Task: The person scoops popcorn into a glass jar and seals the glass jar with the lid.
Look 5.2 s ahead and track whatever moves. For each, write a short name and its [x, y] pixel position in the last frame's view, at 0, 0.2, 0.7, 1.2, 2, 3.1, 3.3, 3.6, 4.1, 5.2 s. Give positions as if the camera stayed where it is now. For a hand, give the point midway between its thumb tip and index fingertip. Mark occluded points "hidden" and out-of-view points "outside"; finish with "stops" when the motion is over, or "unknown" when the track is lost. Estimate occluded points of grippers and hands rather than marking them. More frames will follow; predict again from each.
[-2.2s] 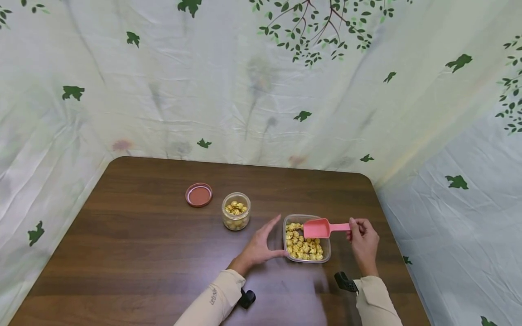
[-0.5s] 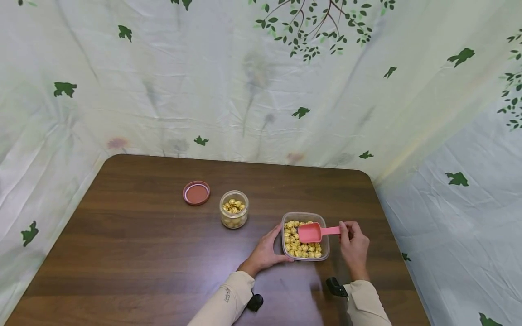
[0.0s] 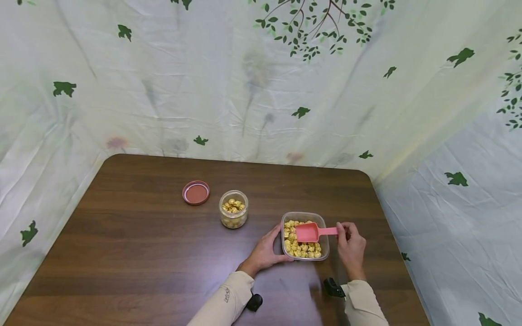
pink plastic scoop: [312, 233] [312, 232] [309, 234] [306, 235] [306, 235] [312, 230] [313, 228] [312, 224] [308, 214] [294, 198]
scoopful of yellow popcorn: hidden hidden hidden hidden hidden [298, 229] [299, 227] [299, 223] [296, 214] [281, 197]
right hand: [331, 226] [330, 226] [325, 227] [321, 229] [322, 231] [331, 228] [332, 226] [332, 222] [329, 213] [315, 197]

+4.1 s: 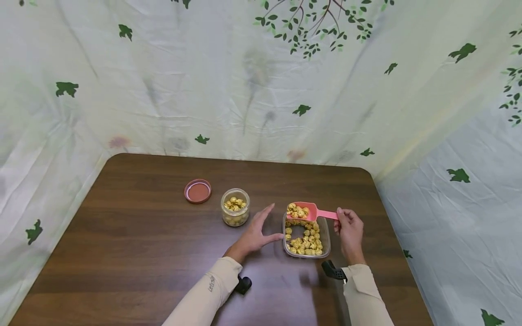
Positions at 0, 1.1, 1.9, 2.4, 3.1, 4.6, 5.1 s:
pink plastic scoop: [309, 212] [295, 196] [279, 191] [269, 191] [260, 195] [260, 193] [274, 192]
scoopful of yellow popcorn: [297, 212] [283, 195] [268, 191] [258, 191] [249, 196] hidden hidden
left hand: [271, 219] [258, 194] [228, 196] [225, 204] [226, 205] [225, 204] [224, 196]
right hand: [330, 210] [316, 195] [300, 190] [289, 189] [278, 190] [281, 190] [296, 190]

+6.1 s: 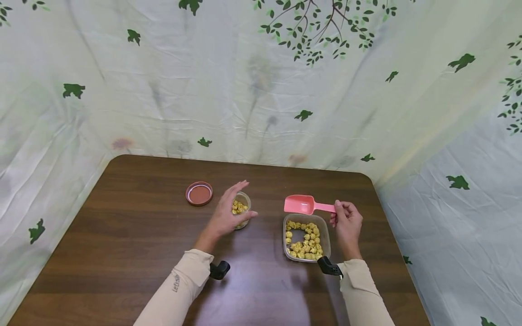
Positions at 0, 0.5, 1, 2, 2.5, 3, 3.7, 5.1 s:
pink plastic scoop: [305, 205] [315, 214] [324, 224] [330, 235] [331, 238] [329, 241] [324, 242] [315, 247]
left hand: [246, 198] [257, 203] [262, 211] [278, 231] [279, 239] [281, 243] stops
right hand: [328, 203] [338, 210] [347, 219] [352, 225] [351, 226] [348, 226] [338, 226] [333, 236]

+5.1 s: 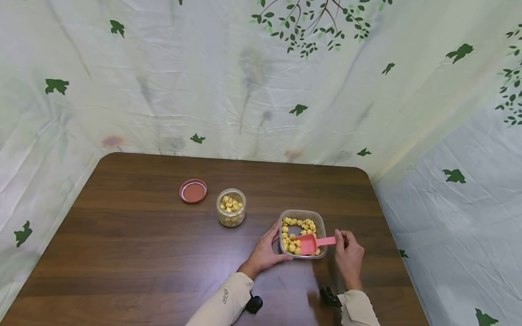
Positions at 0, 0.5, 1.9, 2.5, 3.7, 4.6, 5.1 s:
pink plastic scoop: [311, 244] [309, 244] [305, 242] [308, 241] [315, 235] [310, 216] [302, 205]
scoopful of yellow popcorn: hidden hidden [292, 242] [293, 240] [299, 233] [296, 215] [288, 204]
left hand: [279, 237] [280, 237] [280, 238] [280, 238] [280, 238] [268, 224] [260, 207]
right hand: [330, 233] [329, 236] [323, 237] [327, 238] [334, 234] [331, 214] [322, 205]

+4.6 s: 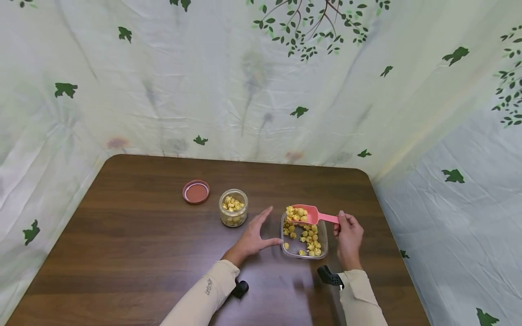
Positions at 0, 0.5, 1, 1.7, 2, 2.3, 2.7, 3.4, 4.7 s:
pink plastic scoop: [311, 216] [303, 205] [291, 198] [273, 193] [267, 193] [260, 195] [257, 195] [254, 195] [266, 193]
scoopful of yellow popcorn: [297, 215] [289, 204] [278, 196] [260, 193] [254, 194] [248, 196] [245, 197] hidden hidden
left hand: [269, 224] [262, 206] [244, 195] [227, 199] [227, 202] [227, 203] [227, 203] [227, 203] [227, 197]
right hand: [331, 214] [323, 205] [311, 197] [294, 191] [287, 190] [281, 191] [275, 189] [270, 186] [288, 189]

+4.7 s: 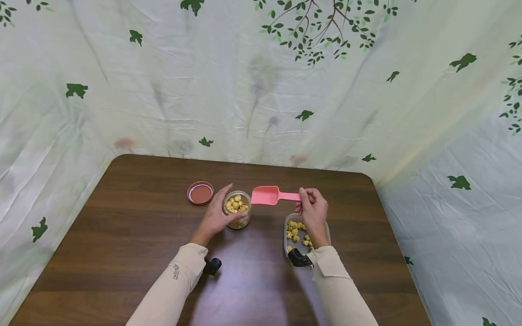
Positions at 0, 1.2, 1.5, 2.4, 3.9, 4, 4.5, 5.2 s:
pink plastic scoop: [271, 196] [312, 206] [320, 212] [327, 222] [321, 226] [320, 226] [316, 227] [312, 228]
left hand: [232, 199] [260, 198] [268, 204] [276, 225] [285, 240] stops
right hand: [292, 192] [335, 204] [343, 208] [349, 218] [337, 220] [336, 219] [333, 220] [329, 222]

